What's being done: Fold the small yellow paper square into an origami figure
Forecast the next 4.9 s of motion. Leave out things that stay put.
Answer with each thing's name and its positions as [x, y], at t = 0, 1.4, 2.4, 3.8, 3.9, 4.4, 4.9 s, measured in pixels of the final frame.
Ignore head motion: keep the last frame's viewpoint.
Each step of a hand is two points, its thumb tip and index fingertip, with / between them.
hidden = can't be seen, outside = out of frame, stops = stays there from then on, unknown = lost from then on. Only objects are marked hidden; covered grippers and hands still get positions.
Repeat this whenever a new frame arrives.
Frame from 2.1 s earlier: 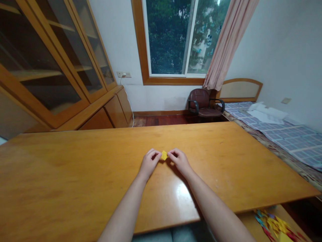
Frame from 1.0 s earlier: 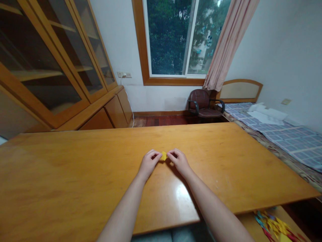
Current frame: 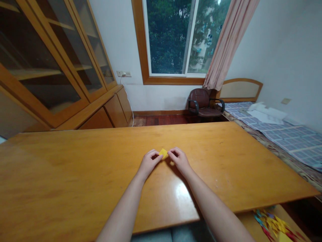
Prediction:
left hand: [162, 156]/[161, 159] [160, 152]/[160, 158] [160, 154]/[161, 157] [162, 155]/[161, 150] stops

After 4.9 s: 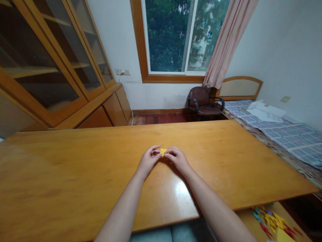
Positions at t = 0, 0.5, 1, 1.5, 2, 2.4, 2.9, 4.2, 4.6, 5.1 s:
left hand: [161, 154]/[160, 148] [162, 155]/[160, 149] [164, 157]/[161, 153] [164, 156]/[162, 155] [164, 156]/[162, 156] [162, 155]/[161, 154] [163, 156]/[162, 156] [164, 156]/[162, 154] [163, 155]/[160, 150] [163, 155]/[161, 151]
right hand: [165, 155]/[165, 155] [167, 153]/[167, 154] [167, 153]/[167, 154] [167, 153]/[167, 154] [167, 153]/[167, 153] [167, 153]/[167, 151] [167, 152]/[167, 153] [168, 151]/[168, 150] stops

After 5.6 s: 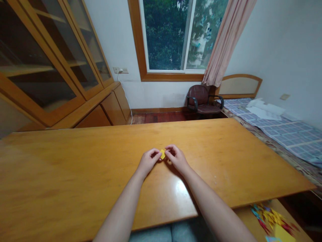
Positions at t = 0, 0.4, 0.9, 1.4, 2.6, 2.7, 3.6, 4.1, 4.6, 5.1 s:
left hand: [162, 154]/[161, 156] [163, 156]/[163, 159] [161, 153]/[161, 158] [162, 154]/[161, 156] [164, 157]/[164, 162] [163, 156]/[164, 162] [160, 153]/[162, 159] [159, 152]/[160, 157] [159, 151]/[160, 156] [159, 151]/[160, 154]

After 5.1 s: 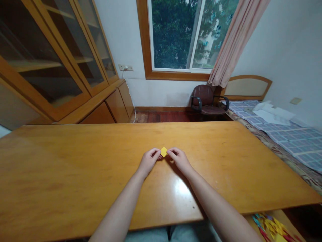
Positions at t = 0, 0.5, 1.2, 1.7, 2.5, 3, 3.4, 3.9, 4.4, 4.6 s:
small folded yellow paper: [164, 152] [164, 144] [160, 143] [159, 144] stops
left hand: [161, 152]/[162, 155] [159, 145]/[159, 144] [157, 144]/[158, 142] [157, 146]/[158, 142] [157, 144]/[158, 145] [156, 142]/[155, 143] [157, 143]/[156, 144] stops
right hand: [168, 152]/[167, 155] [167, 144]/[168, 148] [164, 143]/[164, 146] [163, 144]/[163, 147] [164, 142]/[164, 147] [163, 144]/[164, 143] stops

